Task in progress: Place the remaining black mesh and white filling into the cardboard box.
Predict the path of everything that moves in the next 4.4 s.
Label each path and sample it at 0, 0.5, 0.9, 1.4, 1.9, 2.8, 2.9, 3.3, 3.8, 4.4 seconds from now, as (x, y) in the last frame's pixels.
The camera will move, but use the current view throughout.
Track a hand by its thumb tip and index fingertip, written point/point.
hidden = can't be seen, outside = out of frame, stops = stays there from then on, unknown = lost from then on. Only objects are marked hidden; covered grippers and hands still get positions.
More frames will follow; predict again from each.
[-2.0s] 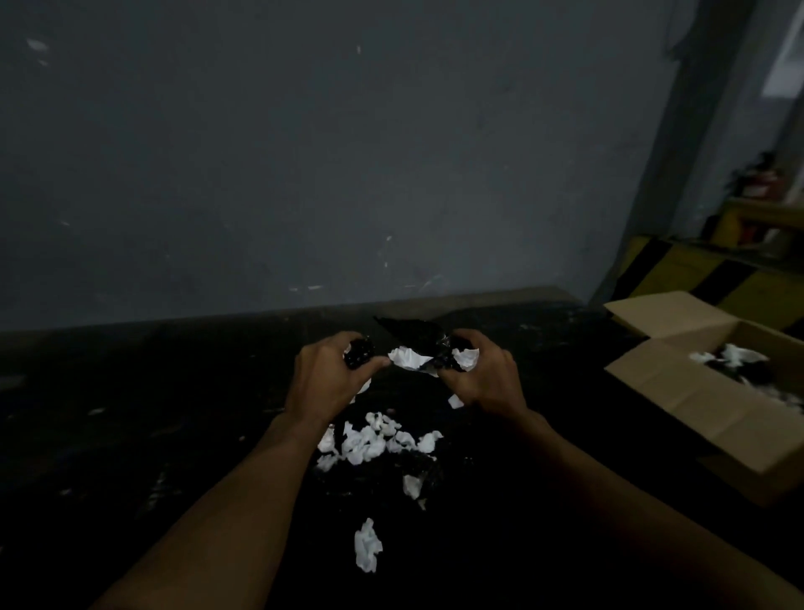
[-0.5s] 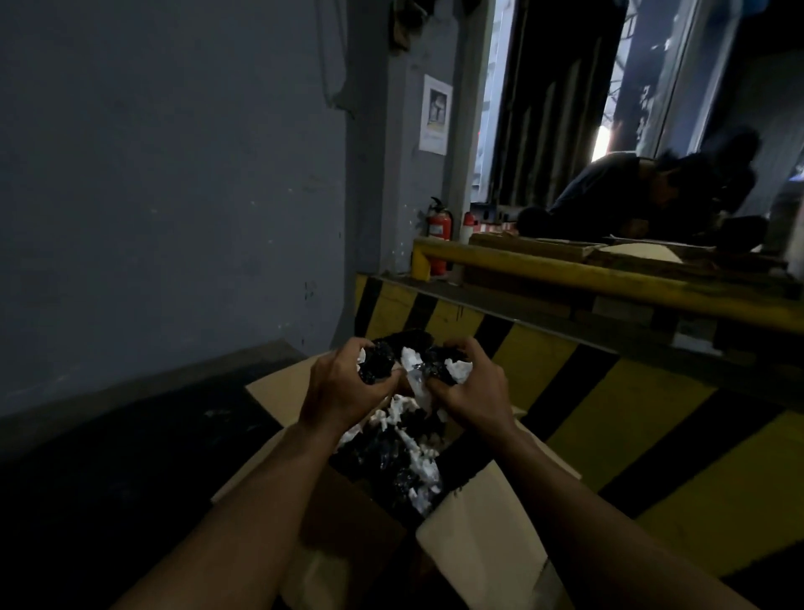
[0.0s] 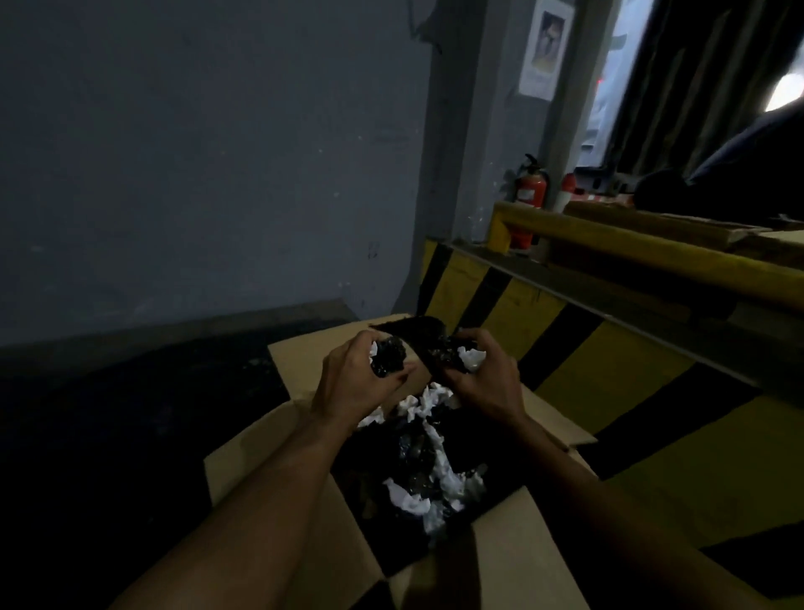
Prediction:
bunch of black mesh and white filling: (421, 350) (439, 421) (451, 430) (462, 444) (462, 444) hidden hidden hidden hidden hidden
left hand: (412, 365)/(386, 343) (421, 410)/(393, 398) (422, 407)/(403, 386) (428, 406)/(402, 376) (199, 540)/(144, 515) outside outside outside outside outside
right hand: (431, 360)/(453, 345) (447, 400)/(449, 383) (465, 394)/(459, 375) (468, 390)/(461, 372) (301, 463)/(298, 431) outside outside outside outside outside

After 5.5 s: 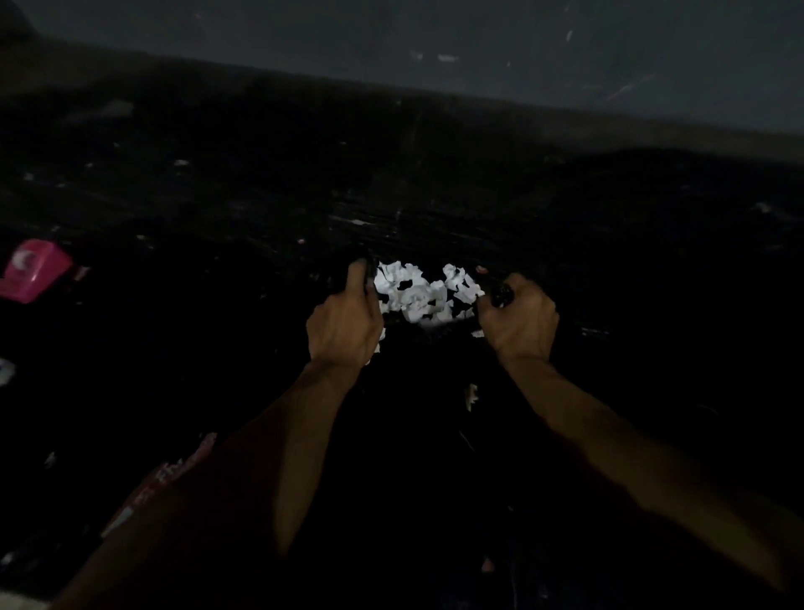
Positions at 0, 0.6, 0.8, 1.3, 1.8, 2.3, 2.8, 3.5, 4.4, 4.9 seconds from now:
bunch of black mesh and white filling: (427, 299) (425, 311) (427, 312) (420, 307) (421, 320) (427, 305) (427, 311) (411, 300) (444, 287) (446, 305)
left hand: (370, 280)/(361, 264) (388, 300)/(384, 287) (397, 287)/(391, 289) (346, 294)/(348, 286) (368, 349)/(375, 330) (399, 225)/(407, 213) (398, 278)/(405, 263) (378, 243)/(338, 230) (422, 277)/(426, 255) (441, 303)/(432, 277)
right hand: (491, 294)/(498, 295) (471, 337)/(483, 315) (480, 322)/(486, 305) (470, 316)/(468, 295) (423, 391)/(437, 360) (462, 274)/(460, 249) (433, 329)/(443, 312) (425, 317)/(441, 309) (468, 274)/(473, 268) (448, 295)/(459, 266)

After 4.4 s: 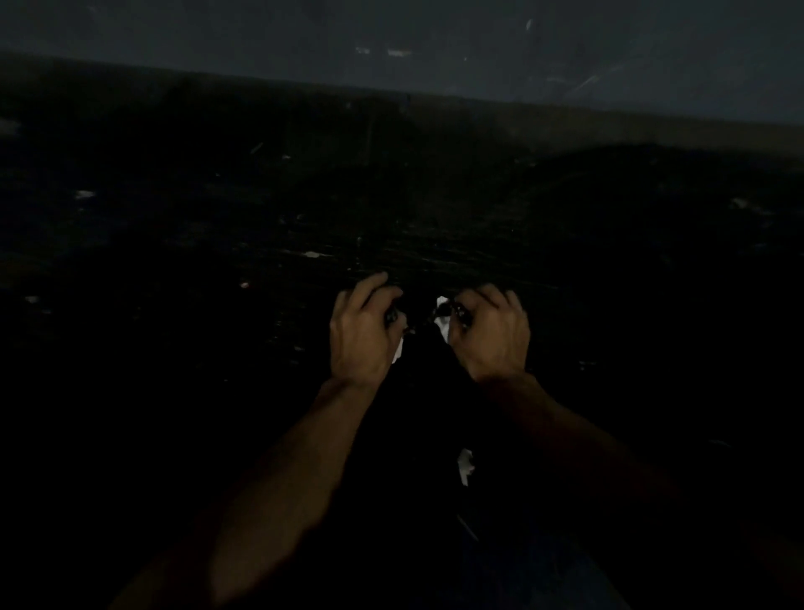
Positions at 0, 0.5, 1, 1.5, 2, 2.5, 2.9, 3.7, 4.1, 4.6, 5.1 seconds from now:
bunch of black mesh and white filling: (421, 327) (426, 342) (422, 337) (501, 300) outside hidden hidden hidden outside outside outside
left hand: (396, 324)/(398, 298) (421, 351)/(406, 317) (410, 335)/(410, 318) (494, 298)/(469, 271) outside unknown
right hand: (450, 317)/(454, 308) (428, 340)/(437, 302) (428, 344)/(439, 314) (519, 290)/(543, 266) outside unknown

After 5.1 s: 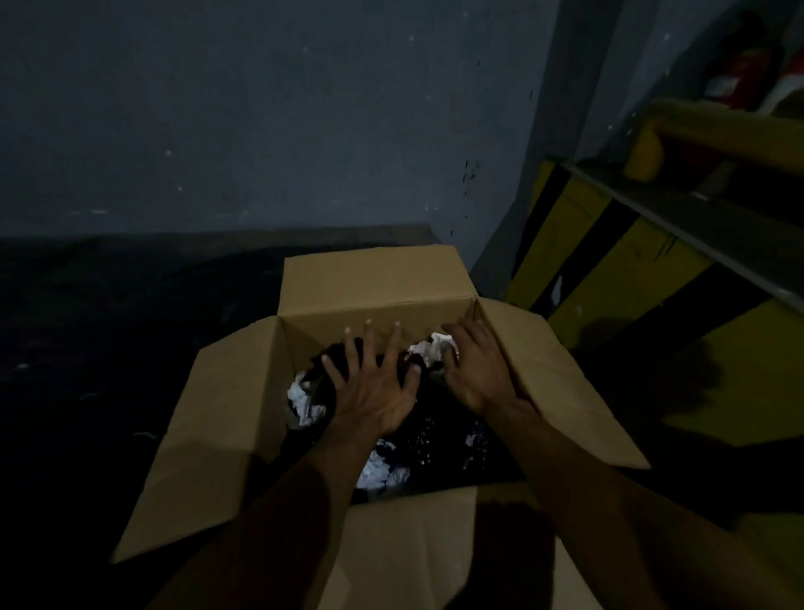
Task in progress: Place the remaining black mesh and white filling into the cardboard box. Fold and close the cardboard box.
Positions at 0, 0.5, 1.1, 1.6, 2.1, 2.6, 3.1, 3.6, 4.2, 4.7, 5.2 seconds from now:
cardboard box: (387, 428) (387, 428) (387, 428) (387, 428) (387, 428) (387, 428) (387, 428) (387, 428) (387, 428) (398, 437) (376, 441)
left hand: (415, 361)/(395, 321) (402, 370)/(378, 332) (385, 394)/(363, 362) (407, 436)/(365, 358) (408, 468)/(364, 395) (372, 389)/(351, 352) (369, 386)/(347, 354) (388, 407)/(360, 363) (453, 545)/(446, 473) (447, 523)/(446, 468) (355, 532)/(359, 486)
right hand: (446, 341)/(446, 327) (417, 360)/(431, 329) (399, 390)/(413, 362) (403, 409)/(425, 349) (421, 439)/(424, 389) (406, 389)/(418, 351) (409, 387)/(422, 352) (444, 387)/(457, 362) (589, 499)/(599, 488) (669, 453)/(632, 441) (459, 491)/(462, 475)

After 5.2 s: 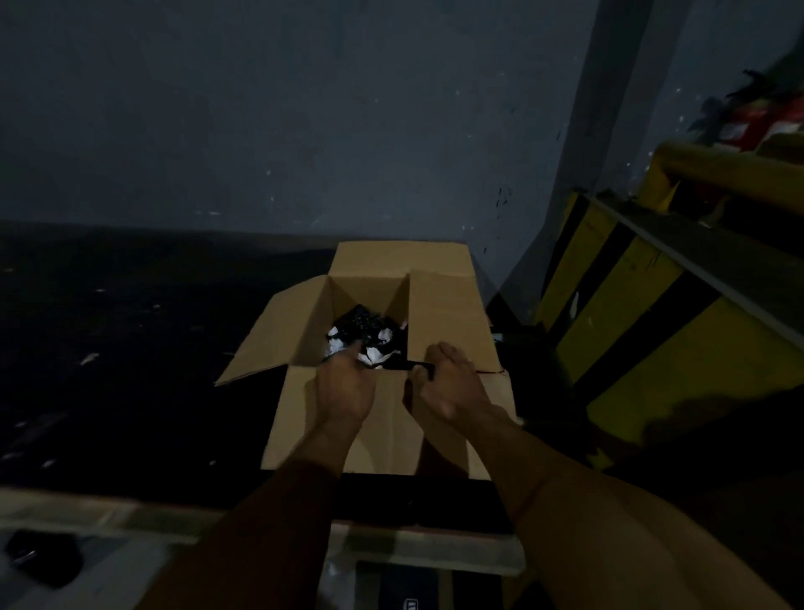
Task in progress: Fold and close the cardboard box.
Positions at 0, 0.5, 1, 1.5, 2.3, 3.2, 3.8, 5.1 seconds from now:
cardboard box: (383, 365) (384, 365) (401, 368) (408, 354) (400, 352) (402, 384) (404, 383) (408, 369)
left hand: (352, 367)/(360, 350) (250, 348)/(228, 376) (337, 336)/(326, 351) (364, 291)/(348, 270) (327, 252)/(336, 270) (356, 302)/(358, 295) (379, 425)/(383, 356) (380, 296)/(378, 278)
right hand: (420, 365)/(428, 364) (409, 372)/(427, 375) (428, 357)/(433, 358) (441, 289)/(460, 281) (483, 243)/(471, 268) (445, 309)/(444, 299) (390, 390)/(406, 358) (423, 296)/(435, 282)

